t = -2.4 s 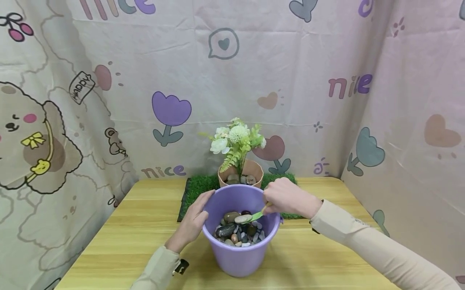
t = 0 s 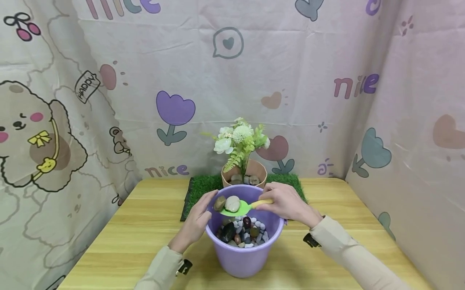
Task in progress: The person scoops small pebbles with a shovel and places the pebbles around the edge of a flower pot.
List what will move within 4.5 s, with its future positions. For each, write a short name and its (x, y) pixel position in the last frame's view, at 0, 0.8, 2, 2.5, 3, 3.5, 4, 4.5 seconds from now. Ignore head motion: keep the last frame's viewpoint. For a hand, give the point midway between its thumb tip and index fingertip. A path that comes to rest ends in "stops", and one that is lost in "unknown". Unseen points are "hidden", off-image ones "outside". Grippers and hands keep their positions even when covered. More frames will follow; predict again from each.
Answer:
green shovel with orange handle: (248, 207) (257, 207) (265, 202) (266, 200) (270, 186) (267, 179) (262, 175) (260, 176)
large brown pebble: (219, 204) (228, 202) (238, 195) (238, 193) (245, 178) (244, 173) (239, 179) hidden
large cream pebble: (232, 204) (242, 202) (251, 197) (252, 195) (258, 181) (255, 175) (250, 177) (240, 181)
right hand: (252, 210) (260, 210) (271, 205) (271, 202) (275, 188) (270, 179) (264, 175) (261, 175)

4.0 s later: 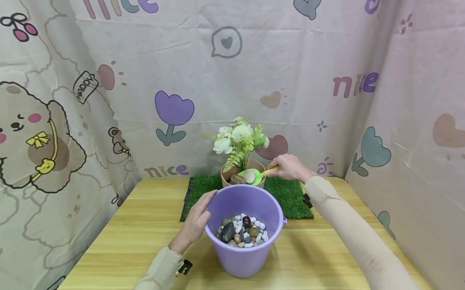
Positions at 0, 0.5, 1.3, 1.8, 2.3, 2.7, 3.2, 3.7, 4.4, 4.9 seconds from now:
green shovel with orange handle: (262, 175) (259, 175) (256, 180) (255, 177) (259, 182) (268, 182) (272, 189) (262, 205) (261, 210) (266, 217)
large cream pebble: (249, 177) (240, 181) hidden hidden hidden hidden hidden hidden hidden hidden
right hand: (264, 174) (260, 175) (254, 181) (256, 179) (262, 184) (274, 187) (279, 192) (270, 206) (267, 210) (271, 214)

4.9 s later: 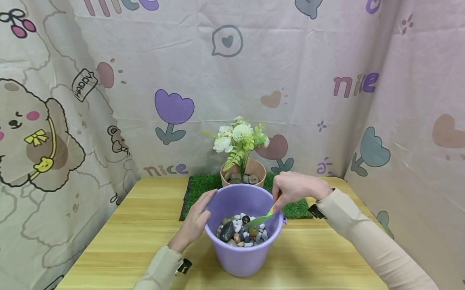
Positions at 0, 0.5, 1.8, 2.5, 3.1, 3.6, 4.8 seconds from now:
green shovel with orange handle: (267, 217) (267, 224) (257, 216) (252, 215) (248, 212) (247, 206) (247, 201)
dark red pebble: (246, 219) (246, 219) (238, 218) (231, 218) (227, 217) (221, 212) (217, 206)
amber pebble: (253, 232) (253, 232) (245, 217) (237, 218) (235, 214) (229, 207) (223, 200)
right hand: (272, 214) (269, 218) (263, 212) (256, 213) (252, 210) (249, 207) (252, 201)

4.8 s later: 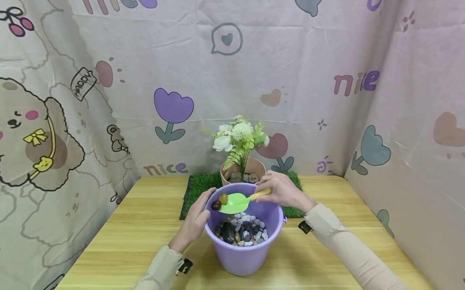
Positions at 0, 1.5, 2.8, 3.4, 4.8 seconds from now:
green shovel with orange handle: (246, 201) (257, 198) (276, 182) (274, 173) (270, 177)
dark red pebble: (217, 205) (232, 192) (255, 172) (258, 166) hidden
amber pebble: (223, 199) (241, 196) (262, 177) (263, 170) hidden
right hand: (251, 200) (262, 202) (279, 186) (274, 177) (274, 182)

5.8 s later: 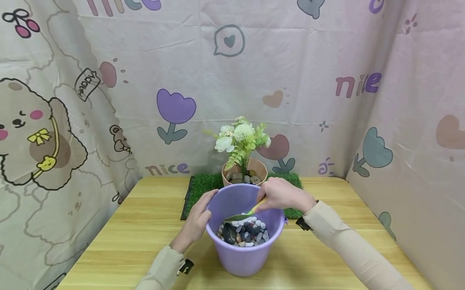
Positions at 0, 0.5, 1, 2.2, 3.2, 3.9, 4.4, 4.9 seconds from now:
green shovel with orange handle: (247, 214) (248, 216) (251, 209) (253, 202) (258, 198) (270, 178) (271, 176) (267, 183)
small tan pebble: (229, 220) (230, 219) (230, 209) (225, 197) (242, 194) (258, 174) hidden hidden
right hand: (252, 213) (251, 215) (253, 210) (258, 204) (265, 201) (275, 182) (273, 179) (272, 187)

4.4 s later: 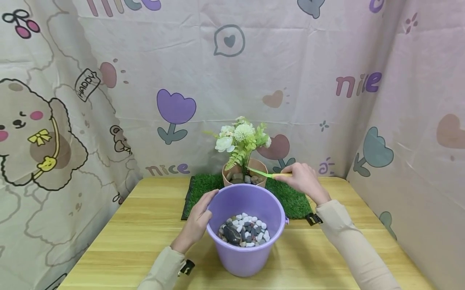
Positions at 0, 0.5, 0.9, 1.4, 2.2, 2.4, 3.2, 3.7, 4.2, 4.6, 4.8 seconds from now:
green shovel with orange handle: (272, 176) (267, 183) (267, 195) (261, 221) (254, 219) (253, 218) (249, 217) (247, 216) (249, 208) (253, 201) (257, 197)
large black pebble: (232, 234) (232, 234) (232, 234) (232, 234) (229, 226) (228, 224) (228, 222) (228, 219) (224, 211) (227, 199) (232, 195)
right hand: (273, 179) (272, 187) (272, 199) (266, 217) (259, 217) (255, 216) (252, 215) (250, 216) (252, 208) (257, 202) (260, 199)

